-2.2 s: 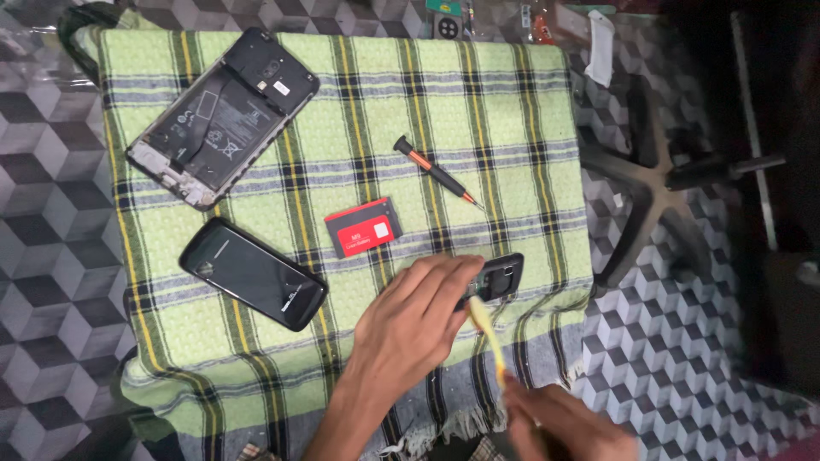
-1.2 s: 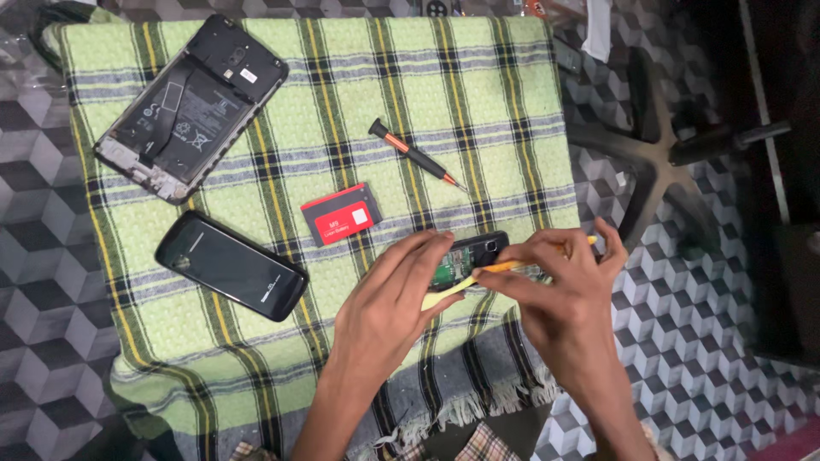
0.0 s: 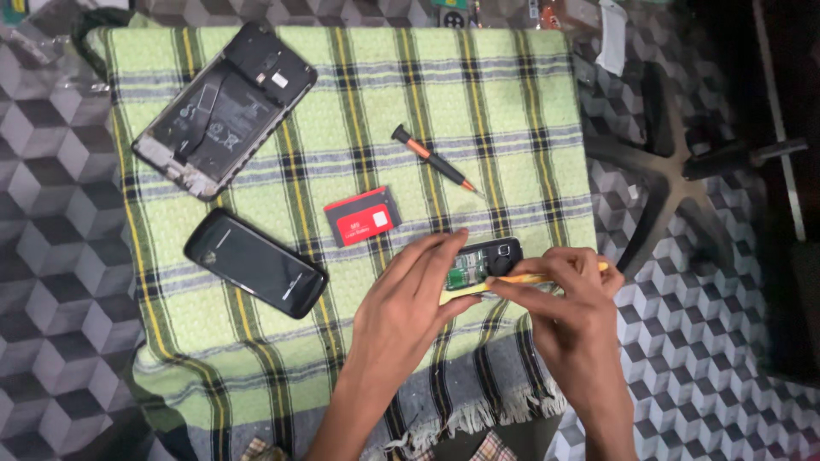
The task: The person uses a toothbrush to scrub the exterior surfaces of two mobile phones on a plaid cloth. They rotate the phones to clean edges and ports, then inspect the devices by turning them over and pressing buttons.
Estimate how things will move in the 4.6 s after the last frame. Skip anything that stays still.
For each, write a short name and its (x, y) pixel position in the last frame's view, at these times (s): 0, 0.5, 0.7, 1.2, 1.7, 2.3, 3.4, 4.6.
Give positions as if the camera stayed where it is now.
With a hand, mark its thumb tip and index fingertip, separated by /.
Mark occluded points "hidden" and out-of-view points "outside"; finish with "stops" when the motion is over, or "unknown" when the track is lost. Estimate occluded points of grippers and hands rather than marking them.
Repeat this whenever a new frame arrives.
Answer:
yellow and orange toothbrush: (523, 279) (550, 204) (540, 203) (535, 199) (533, 196) (532, 193) stops
red phone battery: (363, 216) (363, 216) (363, 216) (459, 274) (467, 270) (477, 267) (462, 277) (490, 255)
left hand: (478, 304)/(460, 231) (480, 318)/(445, 236) (358, 265)/(315, 194) (444, 305)/(441, 249) (451, 298)/(455, 249) (465, 303)/(458, 245) (474, 314)/(480, 266) (478, 263)/(479, 246)
right hand: (536, 311)/(505, 286) (559, 226)/(566, 210) (546, 243)/(551, 221) (534, 224)/(547, 204) (527, 226)/(542, 204) (527, 222)/(537, 203) stops

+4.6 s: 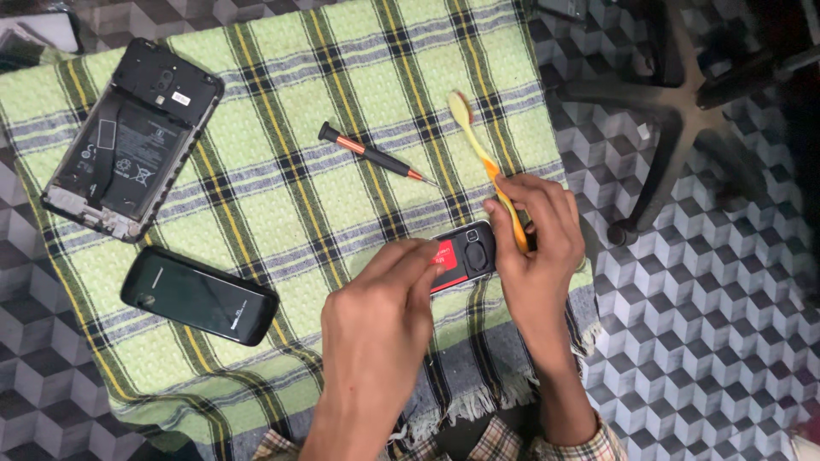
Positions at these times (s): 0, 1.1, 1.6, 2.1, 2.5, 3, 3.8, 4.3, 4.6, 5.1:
yellow and orange toothbrush: (492, 170) (486, 166) (486, 166) (486, 171) (491, 173) (475, 166) (459, 329) (456, 343) (474, 316) (482, 301)
small black phone body: (446, 260) (442, 261) (418, 259) stops
red phone battery: (436, 264) (431, 264) (409, 264) stops
glossy black phone back cover: (200, 296) (200, 296) (200, 296) (200, 296) (202, 299) (259, 311) (389, 292) (389, 291) (385, 288) (391, 273)
left hand: (434, 267)/(435, 247) (445, 295)/(433, 254) (444, 331)/(414, 292) (422, 321)/(401, 304) (279, 363)/(252, 292) (335, 335)/(284, 274) (412, 331)/(322, 268) (412, 319)/(321, 261) (407, 306)/(309, 242) (394, 317)/(312, 231)
right hand: (493, 202)/(503, 185) (486, 199)/(495, 185) (488, 198)/(494, 184) (487, 199)/(493, 184) (496, 204)/(504, 191) (474, 197)/(483, 191) (471, 345)/(481, 360) (475, 362)/(470, 351) (489, 345)/(488, 315) (494, 321)/(497, 296)

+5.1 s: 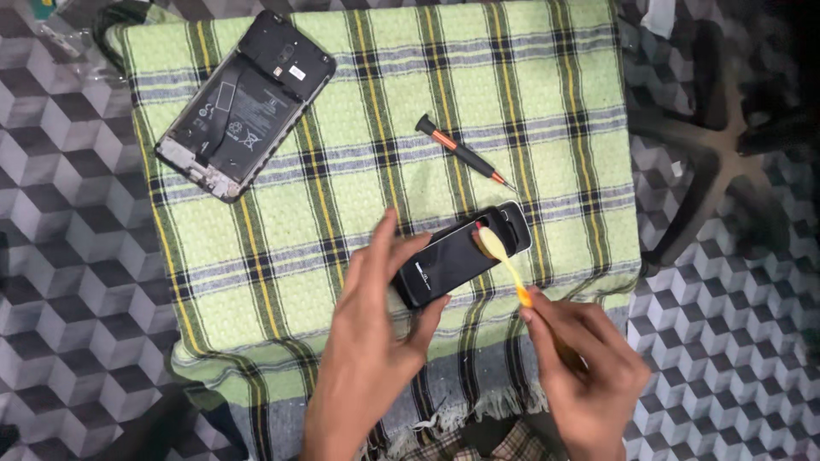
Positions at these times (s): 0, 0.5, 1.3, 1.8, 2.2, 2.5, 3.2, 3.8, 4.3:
yellow and orange toothbrush: (525, 297) (397, 305) (352, 327) (376, 266) (406, 257) (398, 322) (438, 349) (425, 353) (447, 342)
glossy black phone back cover: (455, 259) (306, 274) (311, 271) (337, 259) (333, 270) (349, 262) (373, 214) (342, 227) (351, 289)
left hand: (446, 302)/(387, 209) (329, 325)/(214, 266) (316, 318)/(191, 290) (324, 326)/(315, 309) (322, 328)/(310, 312) (350, 336)/(310, 312) (375, 333)/(343, 270) (300, 302)/(364, 254) (315, 353)/(374, 303)
right hand: (534, 317)/(542, 294) (434, 343)/(407, 315) (394, 374)/(369, 337) (399, 335)/(388, 305) (425, 334)/(402, 288) (426, 367)/(419, 343) (452, 367)/(445, 350) (440, 374)/(440, 356) (458, 363)/(458, 335)

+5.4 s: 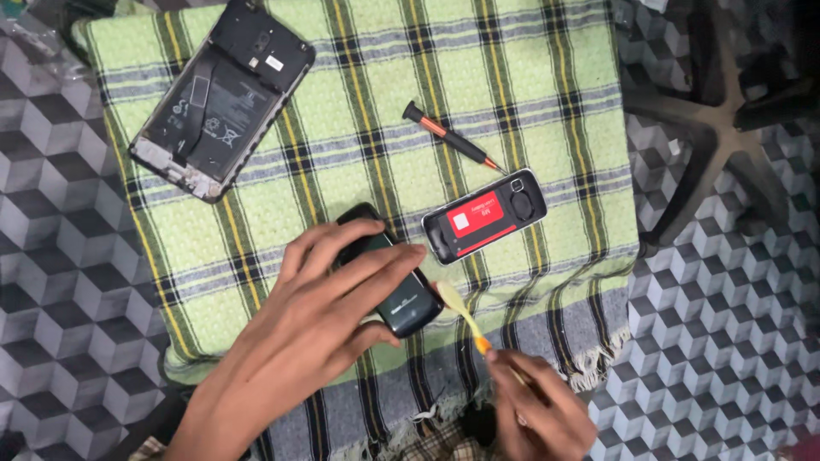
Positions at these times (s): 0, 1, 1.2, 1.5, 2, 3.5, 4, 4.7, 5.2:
yellow and orange toothbrush: (483, 344) (497, 358) (518, 344) (482, 356) (494, 445) (470, 327) (443, 421) (459, 416) (495, 347)
glossy black phone back cover: (386, 270) (382, 262) (385, 262) (433, 379) (410, 387) (396, 369) (376, 358) (390, 376) (393, 374)
left hand: (392, 348)/(418, 252) (428, 354)/(346, 219) (459, 315)/(355, 222) outside/(377, 273) (373, 447)/(355, 285) (337, 438)/(426, 308) (334, 447)/(391, 293) (366, 432)/(407, 302) (399, 367)/(403, 289)
right hand: (495, 374)/(496, 362) (509, 376)/(507, 366) (530, 373)/(531, 358) (500, 371)/(497, 352) (524, 460)/(509, 445) (460, 325)/(465, 318) (467, 428)/(463, 418) (469, 424)/(469, 408) (515, 359)/(503, 343)

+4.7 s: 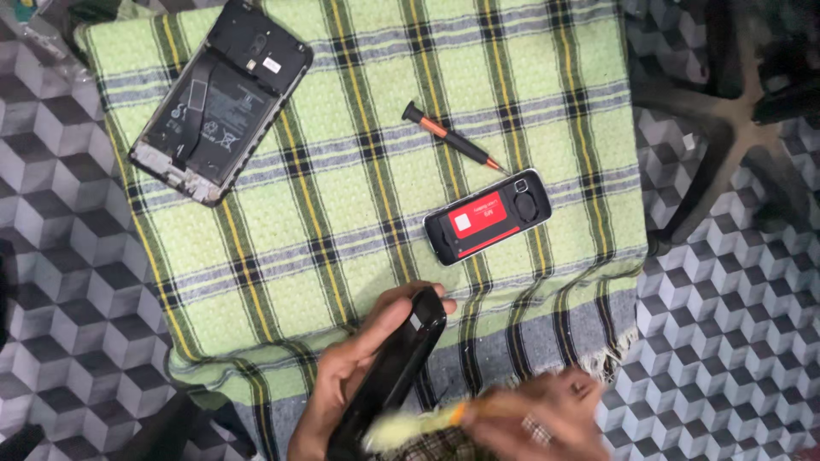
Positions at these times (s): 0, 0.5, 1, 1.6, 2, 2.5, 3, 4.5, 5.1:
yellow and orange toothbrush: (461, 414) (500, 346) (517, 348) (471, 413) (471, 387) (450, 403) (570, 340) (604, 330) (581, 248)
small black phone body: (487, 216) (487, 216) (487, 216) (487, 216) (487, 216) (487, 216) (487, 216) (487, 216) (482, 253)
glossy black phone back cover: (388, 378) (394, 372) (408, 374) (428, 378) (422, 368) (419, 359) (327, 255) (482, 240) (475, 250)
left hand: (362, 434)/(410, 299) (399, 367)/(408, 283) (384, 443)/(428, 290) (395, 444)/(464, 300) (324, 407)/(455, 301) (363, 452)/(445, 292) (378, 335)/(368, 243) (476, 275)/(497, 198) (477, 292)/(477, 223)
right hand: (471, 422)/(471, 407) (520, 359)/(509, 343) (544, 379)/(531, 366) (482, 399)/(483, 400) (489, 403)/(481, 388) (468, 403)/(461, 395) (578, 361)/(580, 345) (609, 348)/(613, 328) (555, 269)/(563, 242)

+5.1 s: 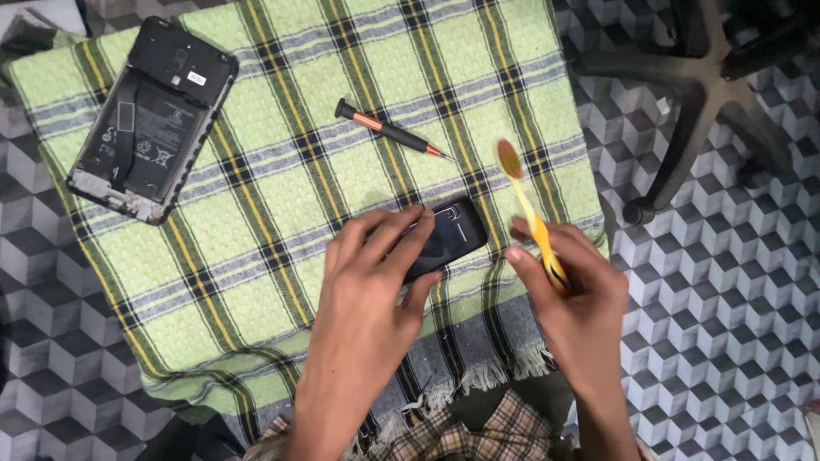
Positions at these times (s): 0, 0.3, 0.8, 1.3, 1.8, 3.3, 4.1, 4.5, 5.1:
yellow and orange toothbrush: (538, 229) (489, 220) (496, 215) (499, 214) (505, 239) (508, 234) (472, 271) (492, 242) (536, 229)
small black phone body: (429, 243) (419, 246) (419, 246) (427, 246) (419, 252) (418, 248) (413, 231) (413, 235) (418, 227)
glossy black phone back cover: (429, 242) (419, 247) (421, 249) (431, 255) (427, 265) (428, 266) (426, 251) (426, 257) (430, 249)
left hand: (437, 283)/(427, 215) (422, 286)/(413, 225) (431, 284)/(402, 219) (427, 277)/(421, 223) (410, 280)/(406, 251) (368, 277)/(368, 255) (399, 310)/(387, 270) (391, 268)/(384, 242) (380, 259)/(377, 238)
right hand: (515, 253)/(521, 224) (478, 242)/(487, 219) (473, 238)/(484, 221) (473, 252)/(467, 217) (467, 263)/(462, 229) (481, 271)/(479, 238) (460, 259)/(462, 233) (449, 259)/(465, 220) (488, 243)/(489, 219)

